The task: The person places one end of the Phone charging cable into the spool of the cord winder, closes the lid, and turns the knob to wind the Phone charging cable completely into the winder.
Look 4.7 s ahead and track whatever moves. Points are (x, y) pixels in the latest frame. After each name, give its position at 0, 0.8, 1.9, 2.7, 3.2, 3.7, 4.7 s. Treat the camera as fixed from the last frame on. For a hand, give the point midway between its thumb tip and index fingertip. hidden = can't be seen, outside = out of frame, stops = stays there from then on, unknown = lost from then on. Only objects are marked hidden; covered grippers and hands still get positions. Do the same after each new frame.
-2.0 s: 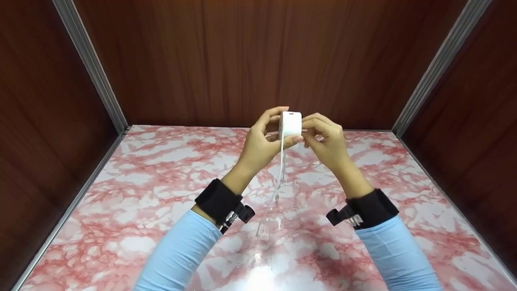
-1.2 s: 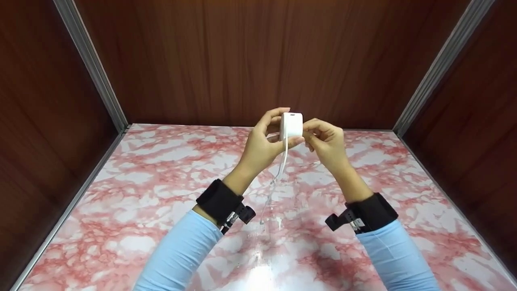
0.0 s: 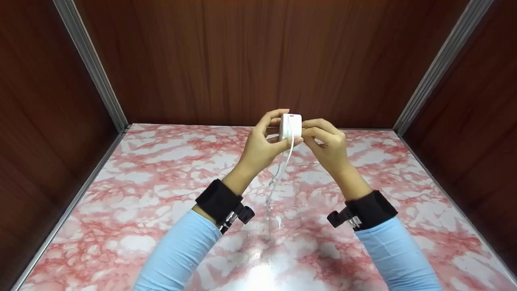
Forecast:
white phone charging cable: (288, 161) (284, 164) (270, 163) (271, 163) (270, 161) (276, 161) (289, 159)

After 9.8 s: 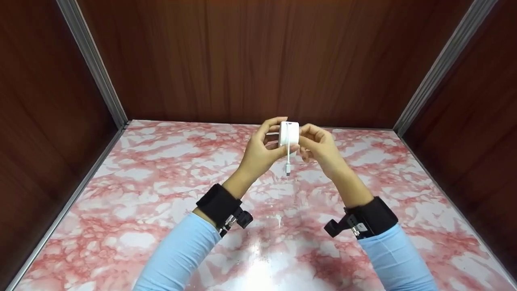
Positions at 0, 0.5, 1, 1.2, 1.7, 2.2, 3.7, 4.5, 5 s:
white phone charging cable: (288, 155) (285, 155) (285, 155) (286, 155) (283, 154) (280, 155) stops

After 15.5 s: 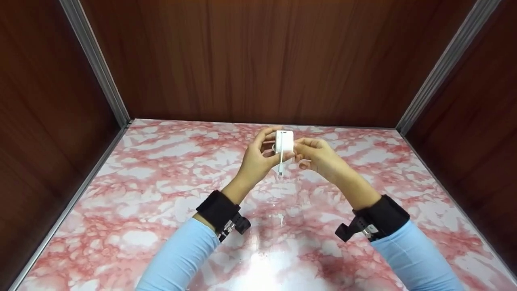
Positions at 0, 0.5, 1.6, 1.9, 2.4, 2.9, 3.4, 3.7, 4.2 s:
white phone charging cable: (281, 158) (281, 158) (281, 158) (283, 159) (280, 159) (280, 159) (297, 158) (294, 157) (291, 157)

